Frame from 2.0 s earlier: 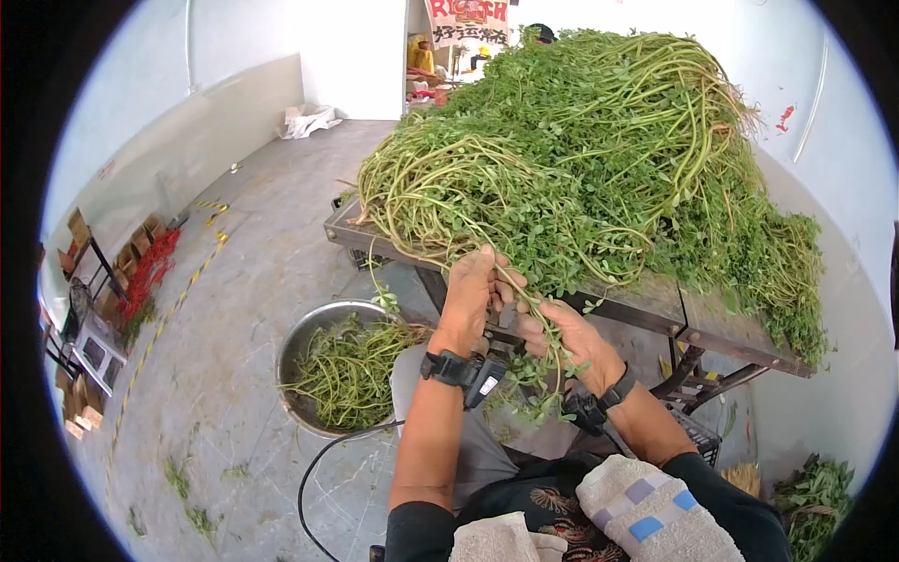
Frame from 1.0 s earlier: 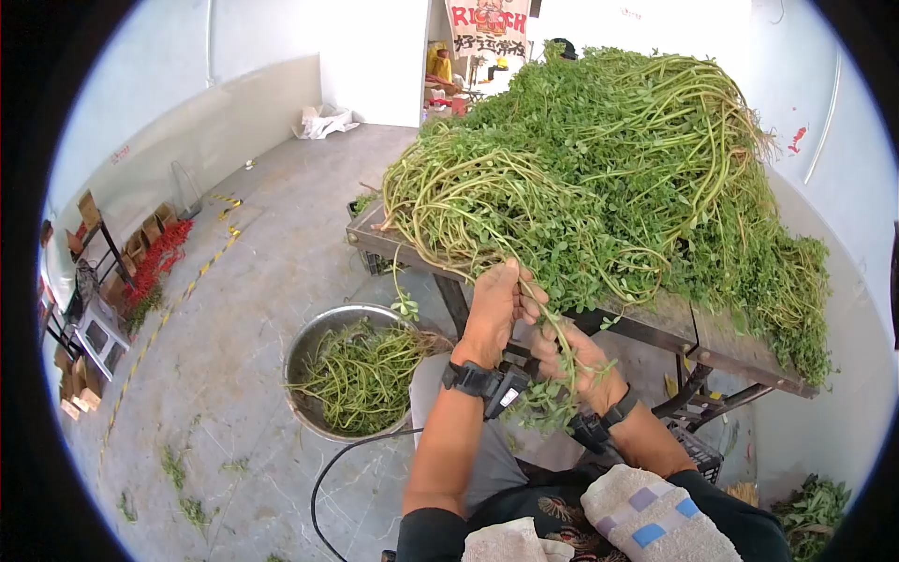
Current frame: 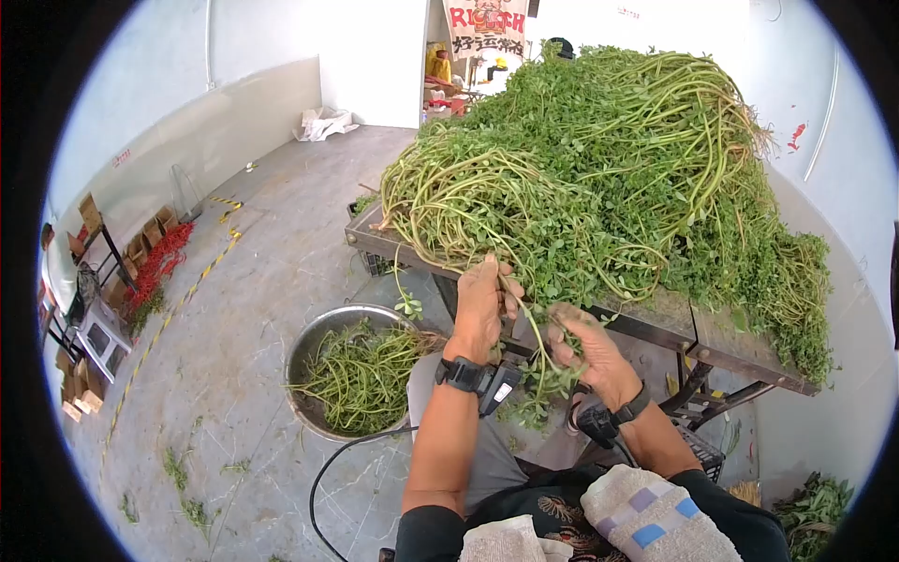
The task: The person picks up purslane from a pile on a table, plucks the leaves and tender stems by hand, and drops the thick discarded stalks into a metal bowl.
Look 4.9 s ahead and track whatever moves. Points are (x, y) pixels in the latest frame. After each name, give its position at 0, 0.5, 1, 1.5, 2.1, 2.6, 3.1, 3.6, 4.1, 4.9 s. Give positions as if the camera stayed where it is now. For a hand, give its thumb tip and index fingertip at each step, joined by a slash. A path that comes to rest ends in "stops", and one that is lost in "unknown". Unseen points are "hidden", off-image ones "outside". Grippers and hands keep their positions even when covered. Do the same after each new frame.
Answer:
bunch of leafy purslane sprigs: (552, 372) (548, 390) (555, 377) (598, 328) (518, 348) (463, 325) (528, 287) (538, 296) (537, 320) (535, 341)
bunch of thick purslane stalks: (511, 292) (507, 291) (529, 289) (523, 286) (442, 274) (432, 264) (437, 265) (474, 251) (484, 253) (471, 261)
left hand: (489, 254)/(506, 269) (485, 254)/(504, 268) (514, 260)/(532, 279) (529, 277)/(518, 302) (425, 259)/(434, 260) (423, 258)/(432, 256) (418, 256)/(419, 254) (474, 241)/(479, 247) (485, 246)/(494, 250) (465, 246)/(482, 253)
right hand: (564, 307)/(552, 316) (537, 342)/(534, 361) (547, 334)/(544, 345) (609, 270)/(606, 282) (493, 287)/(491, 303) (434, 272)/(440, 287) (531, 234)/(526, 246) (514, 257)/(519, 251) (516, 272)/(525, 274) (510, 309)/(513, 304)

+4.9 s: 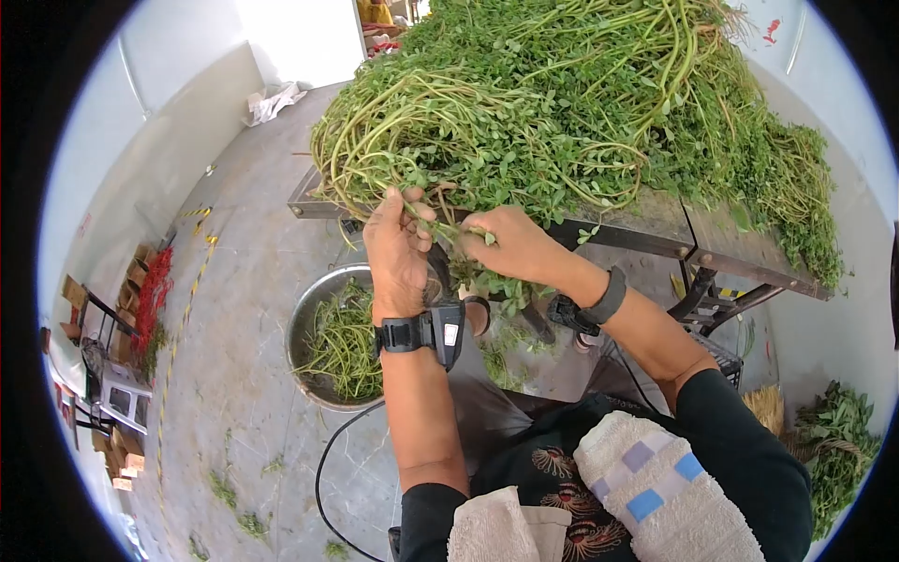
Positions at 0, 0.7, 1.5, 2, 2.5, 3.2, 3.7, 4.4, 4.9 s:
bunch of leafy purslane sprigs: (499, 278) (448, 207) (466, 256) (456, 240) (487, 205) (477, 209) (475, 252) (535, 202) (591, 242)
bunch of thick purslane stalks: (405, 204) (383, 191) (378, 196) (377, 194) (379, 194) (384, 166) (394, 179) (389, 130) (404, 128)
left hand: (393, 189)/(416, 192) (398, 189)/(419, 202) (391, 182)/(406, 185) (382, 182)/(395, 183) (390, 187)/(402, 189) (373, 168)/(387, 165) (409, 172)/(421, 183) (360, 134)/(383, 137) (368, 122)/(389, 129)
right hand: (460, 247)/(467, 240) (393, 171)/(403, 160) (435, 212)/(434, 208) (445, 203)/(428, 197) (431, 145)/(443, 133) (442, 176)/(440, 152) (443, 209)/(451, 196) (539, 117)/(529, 143) (587, 173)/(571, 202)

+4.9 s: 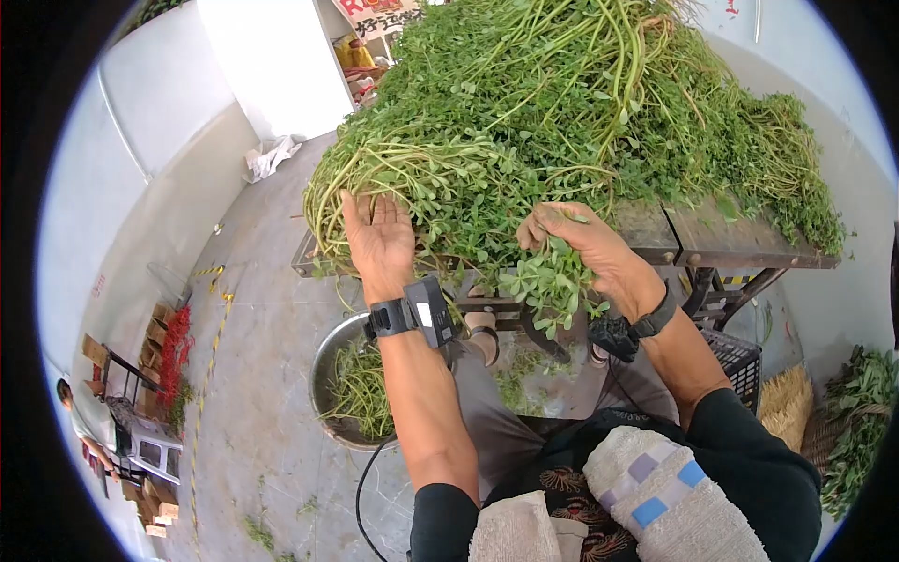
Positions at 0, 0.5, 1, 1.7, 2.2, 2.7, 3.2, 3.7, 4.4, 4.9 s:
bunch of leafy purslane sprigs: (551, 274) (479, 239) (469, 265) (491, 300) (564, 214) (559, 153) (500, 256) (507, 262) (515, 269) (526, 248)
bunch of thick purslane stalks: (377, 190) (383, 205) (383, 220) (395, 249) (394, 245) (383, 248) (380, 237) (381, 238) (391, 240) (410, 233)
left hand: (341, 193)/(366, 191) (363, 202)/(380, 197) (371, 204)/(401, 181) (341, 233)/(365, 239) (344, 232)/(364, 237) (353, 218)/(362, 215) (411, 205)/(421, 196) (407, 203)/(418, 198) (393, 206)/(404, 199) (432, 209)/(440, 206)
right hand: (535, 210)/(529, 238) (434, 191)/(436, 182) (434, 235)/(444, 227) (481, 252)/(479, 269) (536, 195)/(521, 190) (528, 94)/(530, 94) (445, 244)/(468, 226) (455, 229)/(462, 230) (471, 247)/(464, 249) (478, 220)/(470, 227)

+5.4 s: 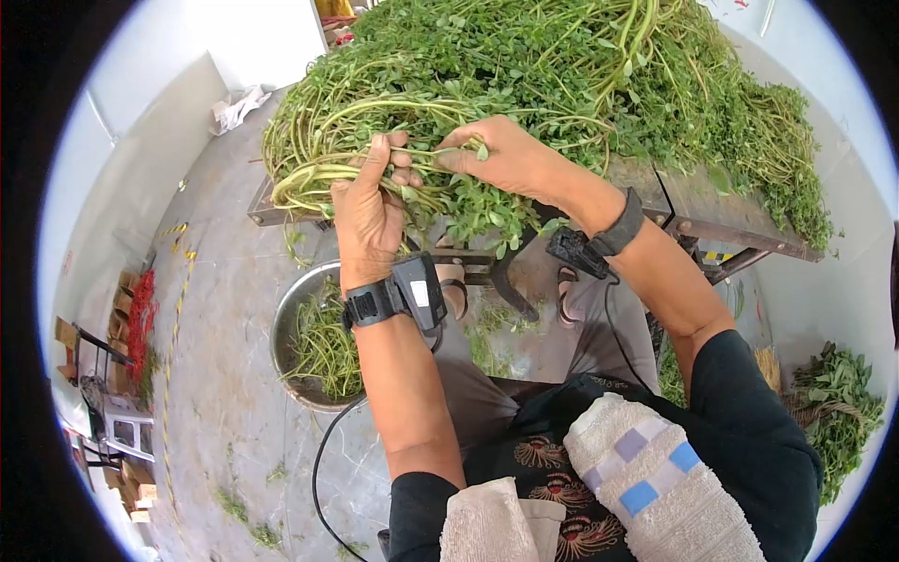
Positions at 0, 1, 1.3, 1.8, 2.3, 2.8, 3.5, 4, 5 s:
bunch of leafy purslane sprigs: (489, 204) (500, 205) (482, 206) (507, 154) (505, 207) (493, 186) (571, 148) (514, 235) (482, 253)
bunch of thick purslane stalks: (344, 173) (344, 188) (344, 185) (351, 195) (354, 193) (374, 179) (367, 186) (377, 180) (384, 187)
left hand: (382, 137)/(400, 138) (303, 163)/(313, 166) (302, 160)/(320, 158) (324, 153)/(340, 157) (318, 155)/(334, 157) (348, 140)/(368, 148) (338, 149)/(354, 155) (349, 148)/(368, 149) (346, 155)/(365, 163)
right hand: (439, 163)/(440, 153) (455, 185)/(459, 161) (446, 183)/(451, 162) (495, 103)/(498, 105) (470, 177)/(464, 157) (466, 131)/(483, 144) (568, 87)/(565, 107) (481, 195)/(484, 189) (444, 213)/(440, 191)

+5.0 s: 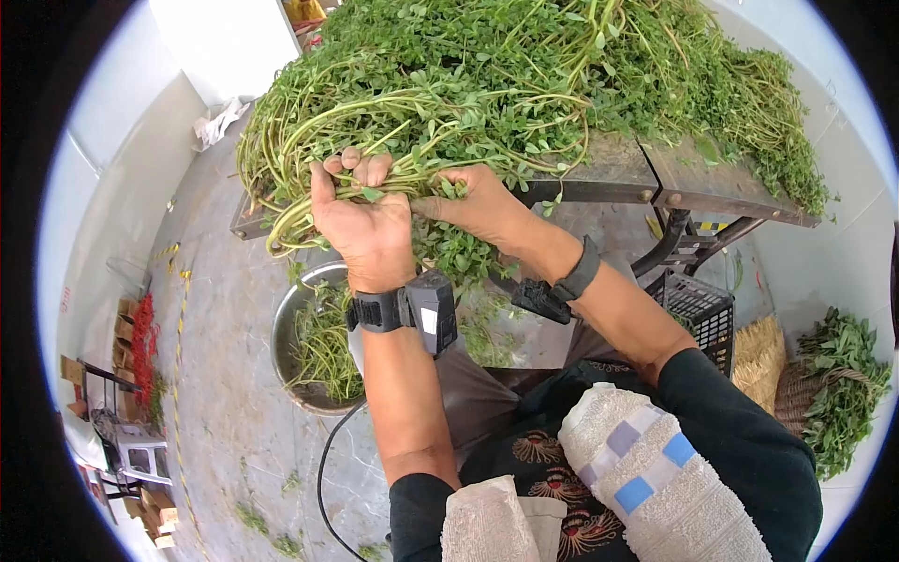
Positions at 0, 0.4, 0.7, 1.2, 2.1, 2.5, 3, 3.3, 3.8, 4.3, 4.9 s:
bunch of leafy purslane sprigs: (461, 246) (476, 306) (593, 288) (707, 293) (505, 236) (508, 229) (583, 225) (699, 274) (678, 341) hidden hidden
bunch of thick purslane stalks: (351, 190) (330, 204) (318, 200) (317, 191) (362, 164) (393, 160) (328, 182) (330, 193) (313, 243) (296, 269) (321, 249)
left hand: (310, 162)/(330, 168) (310, 167)/(316, 176) (291, 177)/(294, 181) (333, 177)/(308, 156) (419, 140)/(440, 148) (439, 141)/(443, 156) (330, 141)/(334, 139) (325, 150)/(344, 156) (278, 196)/(301, 232) (259, 231)/(285, 287) (355, 224)/(353, 270)
right hand: (416, 210)/(411, 187) (438, 298)/(446, 281) (574, 262)/(570, 261) (713, 255)/(703, 260) (460, 199)/(469, 208) (476, 190)/(488, 181) (569, 175)/(564, 167) (708, 236)/(704, 241) (694, 296)/(697, 278) (491, 249)/(484, 235) (367, 229)/(351, 218)

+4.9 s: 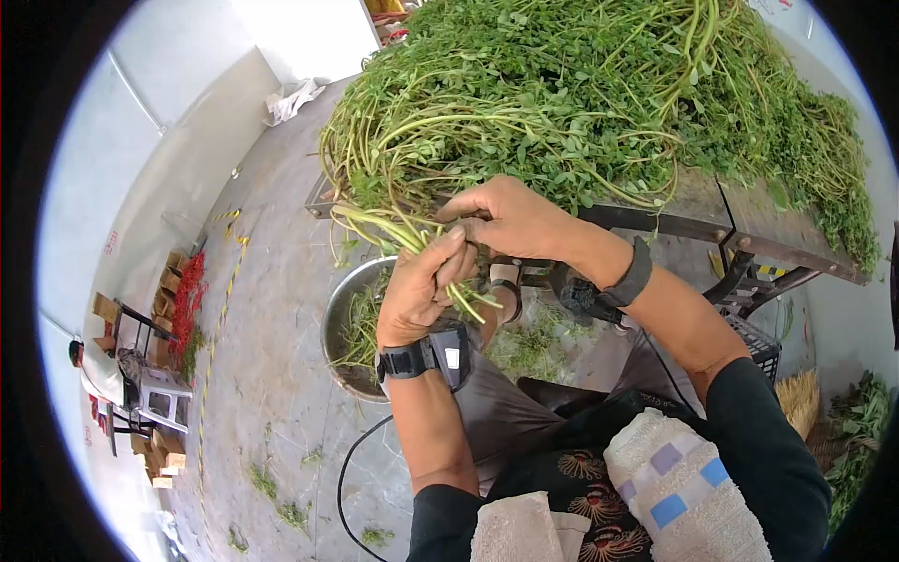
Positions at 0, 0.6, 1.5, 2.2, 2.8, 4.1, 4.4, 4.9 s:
bunch of thick purslane stalks: (414, 243) (423, 242) (406, 255) (420, 245) (413, 250) (411, 264) (405, 268) (397, 287)
left hand: (452, 225)/(443, 269) (463, 230)/(469, 258) (456, 249)/(463, 260) (484, 252)/(489, 254) (485, 257)/(491, 267) (472, 265)/(471, 280) (466, 264)/(458, 285) (410, 267)/(416, 294)
right hand: (461, 231)/(444, 217) (494, 219)/(493, 224) (401, 197)/(407, 189) (380, 212)/(370, 209) (397, 186)/(375, 199) (413, 224)/(429, 209) (430, 197)/(439, 191) (455, 173)/(435, 178)

